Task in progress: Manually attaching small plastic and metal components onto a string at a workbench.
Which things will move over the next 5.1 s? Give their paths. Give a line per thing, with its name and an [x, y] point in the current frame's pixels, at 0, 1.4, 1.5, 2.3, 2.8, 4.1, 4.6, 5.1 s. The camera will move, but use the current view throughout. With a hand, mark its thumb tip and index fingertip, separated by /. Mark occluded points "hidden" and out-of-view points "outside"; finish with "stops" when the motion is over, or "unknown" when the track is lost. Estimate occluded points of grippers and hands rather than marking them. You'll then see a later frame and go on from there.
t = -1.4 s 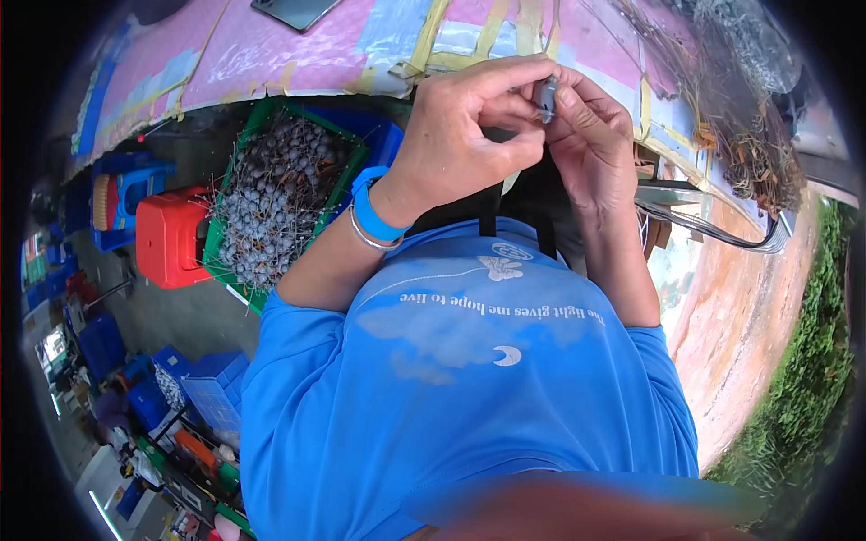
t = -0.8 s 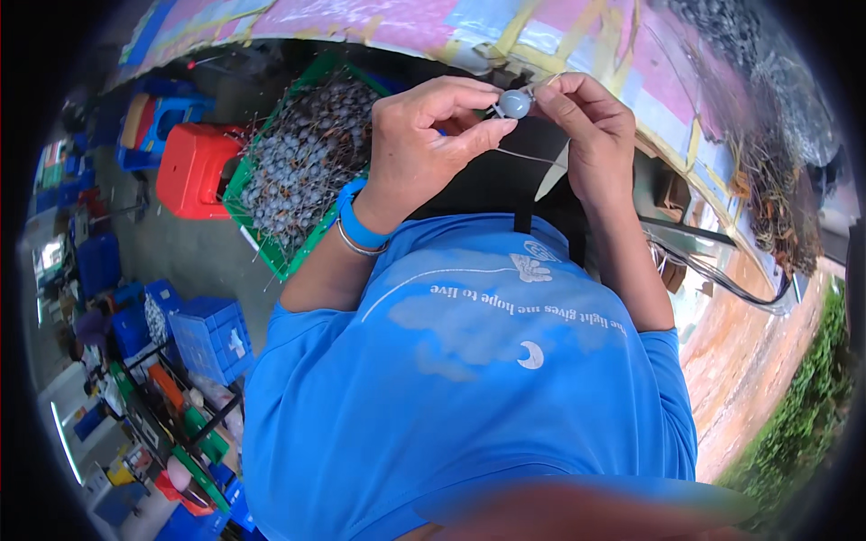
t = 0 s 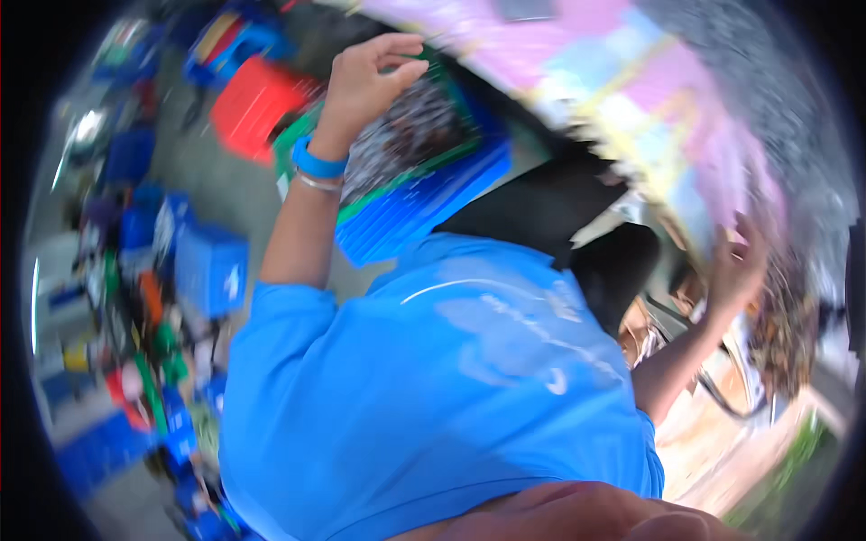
gray plastic base: hidden [693, 67] [690, 64] [582, 164] [644, 180] [649, 210] [636, 185] [623, 188]
thin string with metal tip: hidden [704, 201] [698, 211] [673, 220] [640, 208] [616, 301] [638, 263] [641, 253]
left hand: [420, 68]/[416, 48] [694, 66]/[693, 61] [692, 61]/[691, 55] [583, 175]/[599, 157] [636, 182]/[654, 166] [635, 218]/[660, 194] [627, 203]/[647, 174] [615, 208]/[634, 175]
right hand: [726, 229]/[735, 215] [696, 257]/[714, 251] [693, 255]/[713, 250] [710, 243]/[709, 244] [652, 224]/[655, 229] [665, 183]/[654, 176] [753, 139]/[753, 133] [717, 139]/[719, 130]

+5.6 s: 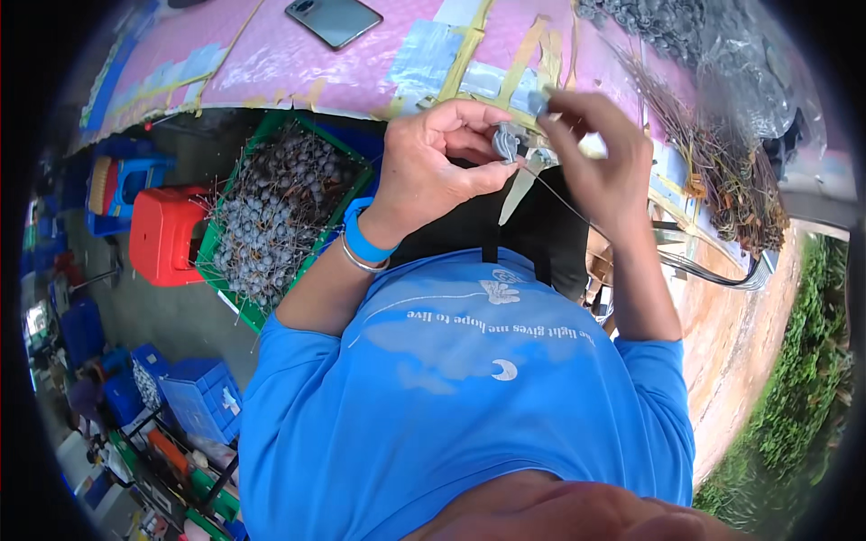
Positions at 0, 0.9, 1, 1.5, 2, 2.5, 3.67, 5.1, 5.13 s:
gray plastic base: [505, 142] [551, 154] [552, 153] [554, 134] [542, 181] [519, 185] hidden hidden hidden
thin string with metal tip: [558, 197] [569, 204] [570, 205] [562, 217] [552, 230] [498, 251] hidden hidden hidden
gray plastic cap: [539, 103] [559, 153] [559, 152] [560, 129] [544, 180] [521, 185] hidden hidden hidden
left hand: [510, 166]/[505, 122] [534, 165]/[561, 123] [539, 168]/[566, 124] [549, 156]/[550, 113] [523, 191]/[523, 163] [500, 196]/[500, 165] [488, 21]/outside [509, 145]/[519, 105] [509, 142]/[519, 104]
right hand: [551, 118]/[554, 94] [572, 153]/[560, 129] [574, 152]/[558, 128] [580, 133]/[563, 115] [553, 199]/[553, 170] [538, 202]/[524, 170] [677, 143]/[673, 138] [539, 147]/[539, 138] [541, 147]/[541, 141]

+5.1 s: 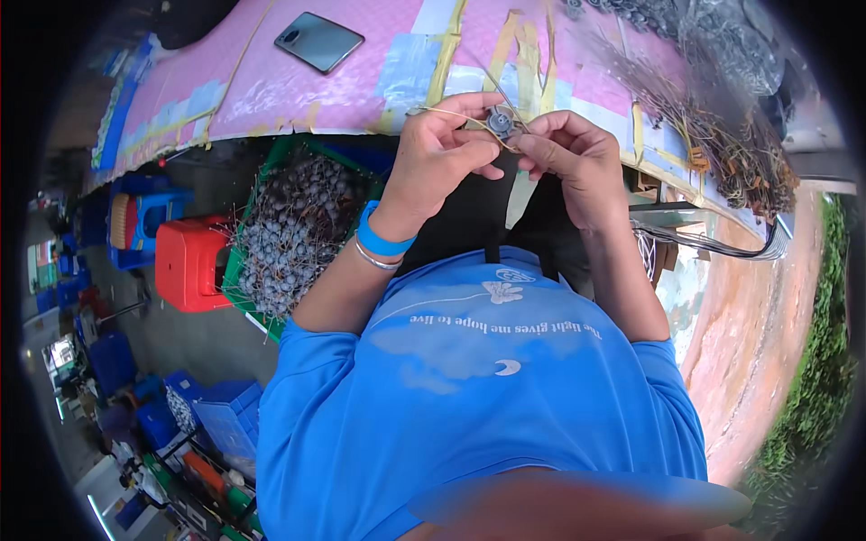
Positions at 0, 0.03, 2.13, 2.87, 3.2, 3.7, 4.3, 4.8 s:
gray plastic base: [501, 122] [500, 120] [519, 143] [494, 130] [502, 137] [521, 145] [523, 132] [419, 163]
thin string with metal tip: [506, 145] [507, 146] [571, 170] hidden hidden hidden hidden [460, 230]
gray plastic cap: hidden hidden [572, 21] [538, 62] [514, 136] [528, 144] [527, 128] [420, 161]
left hand: [496, 141]/[501, 102] [496, 139]/[501, 101] [520, 164]/[520, 127] [505, 150]/[495, 107] [504, 165]/[499, 115] [509, 164]/[528, 128] [536, 151]/[521, 108] [411, 183]/[398, 167]
right hand: [525, 139]/[525, 131] [527, 139]/[527, 133] [574, 7]/[581, 8] [547, 71]/[546, 54] [526, 153]/[524, 125] [536, 154]/[530, 138] [546, 115]/[532, 108] [491, 131]/[474, 123]

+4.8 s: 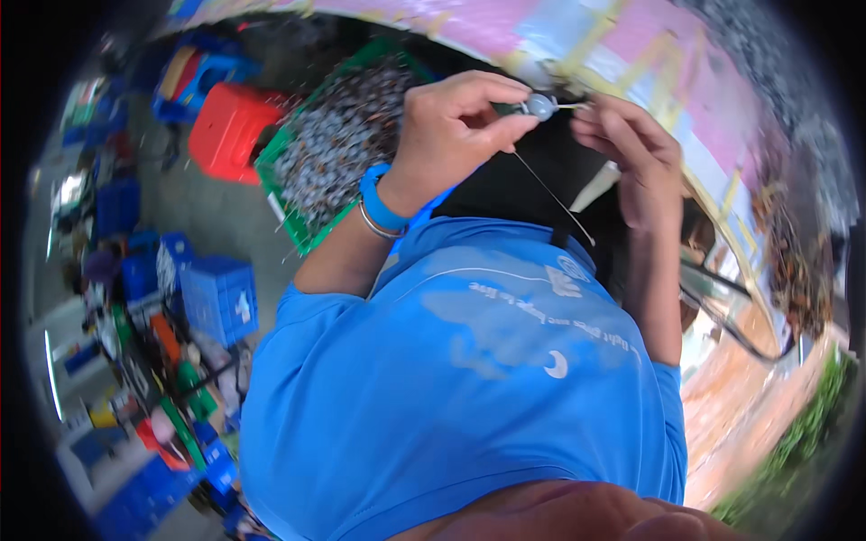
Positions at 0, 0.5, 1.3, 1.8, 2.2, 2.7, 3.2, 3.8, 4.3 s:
gray plastic base: hidden hidden hidden [635, 53] [603, 125] [603, 144] [625, 170] [656, 176] [652, 178]
left hand: [521, 122]/[517, 99] [326, 59]/[315, 42] [713, 67]/[716, 68] [645, 74]/[653, 56] [610, 141]/[616, 118] [614, 163]/[622, 144] [629, 187]/[640, 169] [650, 190]/[666, 168] [638, 181]/[660, 167]
right hand: [616, 116]/[601, 102] [746, 177]/[759, 177] [781, 208]/[788, 198] [731, 198]/[745, 194] [794, 208]/[790, 203] [719, 138]/[720, 131] [695, 159]/[698, 153] [674, 205]/[683, 186] [675, 207]/[690, 183]

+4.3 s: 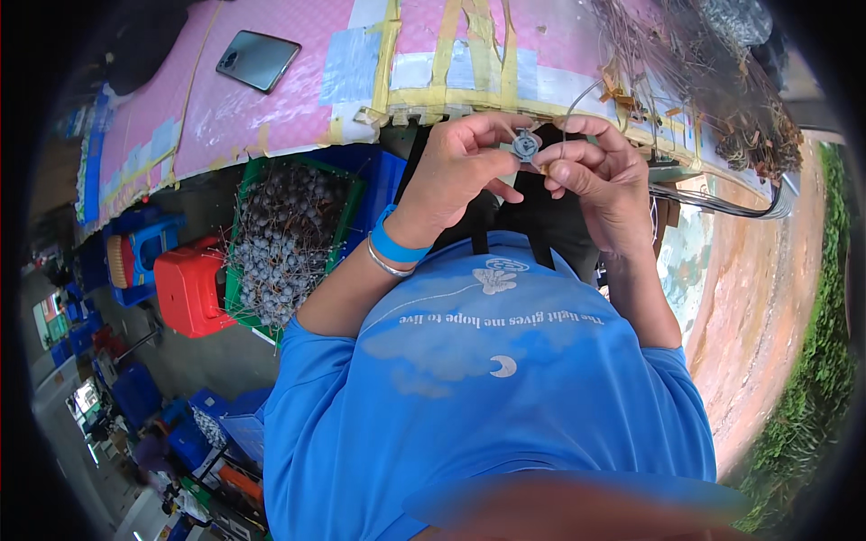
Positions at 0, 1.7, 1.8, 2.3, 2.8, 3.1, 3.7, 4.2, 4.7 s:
gray plastic base: [526, 145] [512, 166] [520, 168] [521, 136] [469, 154] [462, 133] [443, 123] [472, 141] [509, 124]
thin string with metal tip: [564, 128] [571, 270] [574, 269] [586, 192] [540, 179] [535, 160] hidden hidden hidden
gray plastic cap: hidden hidden hidden hidden hidden outside [464, 112] [478, 135] [514, 121]
left hand: [513, 160]/[529, 126] [511, 148]/[521, 147] [510, 154]/[520, 143] [517, 171]/[523, 110] [472, 178]/[474, 130] [468, 156]/[462, 110] [456, 145]/[435, 98] [469, 151]/[470, 116] [501, 148]/[507, 84]
right hand: [560, 163]/[566, 122] [540, 116]/[528, 118] [537, 120]/[529, 121] [590, 48]/[584, 45] outside outside [479, 127]/[471, 96] [487, 151]/[485, 128] [530, 113]/[499, 94]

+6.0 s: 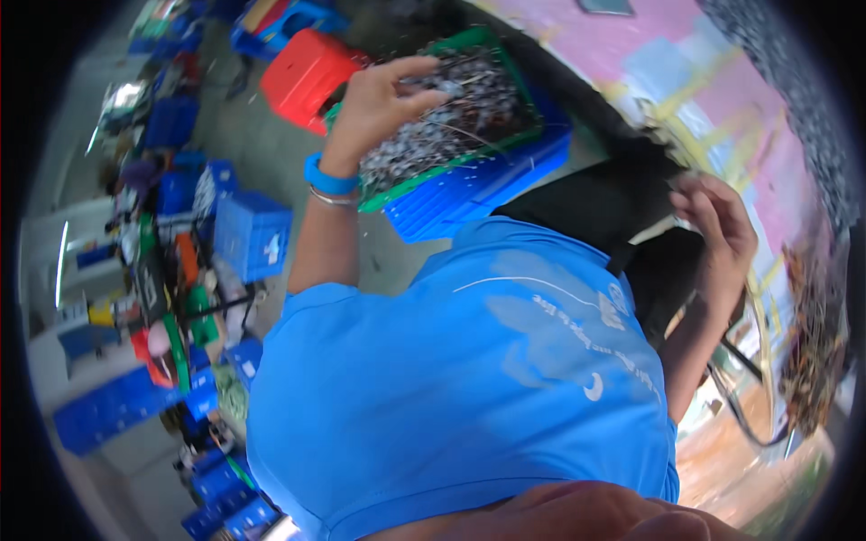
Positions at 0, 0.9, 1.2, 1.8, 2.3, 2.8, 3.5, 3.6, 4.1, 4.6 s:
gray plastic base: hidden hidden hidden [699, 158] [691, 166] [694, 230] [701, 230] [697, 217] [680, 210] [685, 221]
thin string with metal tip: hidden [790, 227] [796, 223] [693, 163] [681, 194] [705, 219] [744, 212] [729, 189] [736, 212] [700, 215]
left hand: [442, 97]/[435, 70] [759, 70]/[756, 64] [758, 89]/[760, 83] [691, 167]/[707, 145] [691, 152]/[702, 148] [697, 216]/[708, 219] [690, 247]/[720, 210] [686, 238]/[715, 205] [669, 225]/[693, 200] [673, 237]/[701, 211]
right hand: [703, 196]/[699, 174] [774, 262]/[784, 262] [784, 247]/[787, 253] [701, 181]/[690, 182] [685, 207]/[678, 200] [718, 215]/[711, 202] [721, 207]/[712, 199] [719, 201]/[710, 187] [700, 205]/[730, 167] [720, 226]/[722, 194]

